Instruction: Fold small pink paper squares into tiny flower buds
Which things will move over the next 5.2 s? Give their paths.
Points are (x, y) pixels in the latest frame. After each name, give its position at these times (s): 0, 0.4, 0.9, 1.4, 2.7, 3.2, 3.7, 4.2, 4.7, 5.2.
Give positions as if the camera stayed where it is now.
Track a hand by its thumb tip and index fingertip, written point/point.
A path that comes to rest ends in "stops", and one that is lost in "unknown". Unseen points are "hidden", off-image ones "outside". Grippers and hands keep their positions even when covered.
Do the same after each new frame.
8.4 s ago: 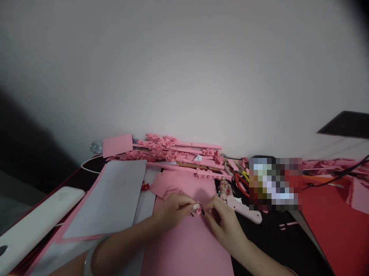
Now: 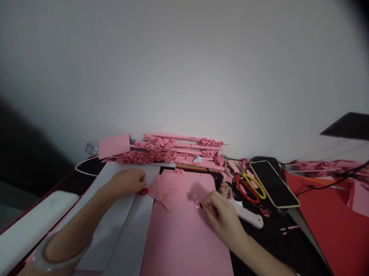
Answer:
tiny pink paper flower bud: (198, 204) (189, 170) (185, 167) stops
large white paper sheet: (101, 216) (101, 218) (100, 216) (99, 208) stops
small pink paper square: (170, 200) (170, 200) (170, 200) (170, 198) (198, 203) (196, 214) (195, 221) (194, 222) (197, 223) (197, 219)
left hand: (139, 183)/(139, 188) (141, 184)/(140, 189) (149, 179)/(151, 176) (161, 189)/(158, 180) (199, 206)/(200, 210) (192, 209)/(196, 207) (194, 217)/(193, 215) (193, 216)/(189, 221) (197, 230)/(198, 226) (196, 228)/(196, 222)
right hand: (207, 205)/(205, 210) (198, 172)/(191, 173) (195, 173)/(188, 173) (208, 205)/(201, 209) (207, 208)/(205, 217) (207, 209)/(202, 207) (198, 215)/(198, 211) (199, 210)/(207, 223) (203, 206)/(210, 220) (202, 213)/(201, 211)

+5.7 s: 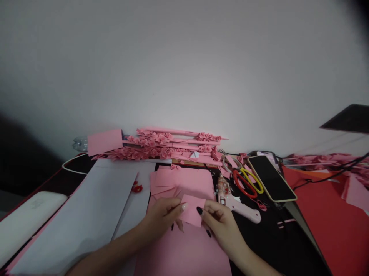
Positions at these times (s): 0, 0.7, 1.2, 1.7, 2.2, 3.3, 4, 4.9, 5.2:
small pink paper square: (192, 210) (193, 212) (189, 207) (187, 205) (186, 206) (185, 210) (190, 220) (195, 218) (195, 217)
left hand: (188, 206)/(180, 222) (194, 215)/(200, 217) (189, 197)/(193, 206) (191, 207)/(196, 210) (193, 211)/(201, 211) (196, 222)/(198, 221) (192, 234)/(199, 210) (193, 231)/(187, 240) (192, 227)/(191, 241)
right hand: (198, 208)/(197, 217) (199, 212)/(193, 218) (205, 223)/(189, 196) (197, 224)/(186, 198) (197, 226)/(186, 199) (193, 228)/(184, 202) (197, 225)/(203, 233) (196, 216)/(210, 227) (195, 216)/(209, 226)

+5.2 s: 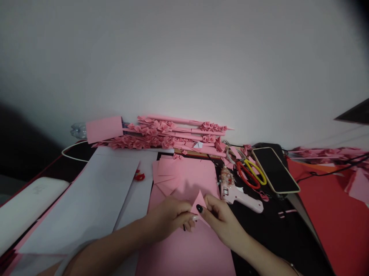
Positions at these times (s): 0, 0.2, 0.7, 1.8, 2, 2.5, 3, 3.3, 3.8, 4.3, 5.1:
small pink paper square: (198, 206) (198, 207) (199, 209) (199, 219) (198, 225) (197, 231) (200, 206) (197, 196) (197, 201) stops
left hand: (196, 215)/(194, 228) (196, 214)/(194, 227) (200, 214)/(195, 231) (199, 224)/(191, 239) (198, 227)/(190, 247) (196, 234)/(187, 252) (197, 205)/(198, 216) (191, 205)/(194, 210) unknown
right hand: (199, 205)/(213, 215) (200, 205)/(213, 215) (199, 205)/(212, 217) (199, 206)/(208, 222) (196, 212)/(205, 219) (201, 201)/(209, 216) (211, 190)/(211, 201) (204, 197)/(204, 198) (201, 204)/(200, 191) (199, 203)/(197, 205) (200, 201)/(195, 192)

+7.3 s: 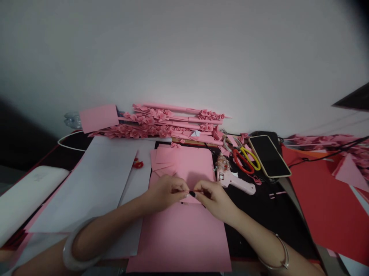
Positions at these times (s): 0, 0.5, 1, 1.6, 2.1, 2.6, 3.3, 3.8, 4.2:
small pink paper square: (191, 197) (192, 202) (192, 197) (190, 197) (194, 192) (193, 185) (193, 180) (191, 185) (191, 186)
left hand: (186, 194)/(187, 200) (188, 198)/(185, 202) (190, 194)/(189, 197) (189, 191)/(184, 195) (192, 196)/(187, 185) (189, 191)/(192, 183) (186, 181)/(180, 190) (189, 184)/(189, 185) (187, 182)/(186, 178)
right hand: (193, 193)/(196, 199) (192, 192)/(209, 201) (197, 189)/(205, 199) (197, 192)/(203, 204) (198, 184)/(208, 199) (193, 194)/(196, 191) (198, 182)/(198, 185) (196, 185)/(194, 186) (201, 184)/(193, 179)

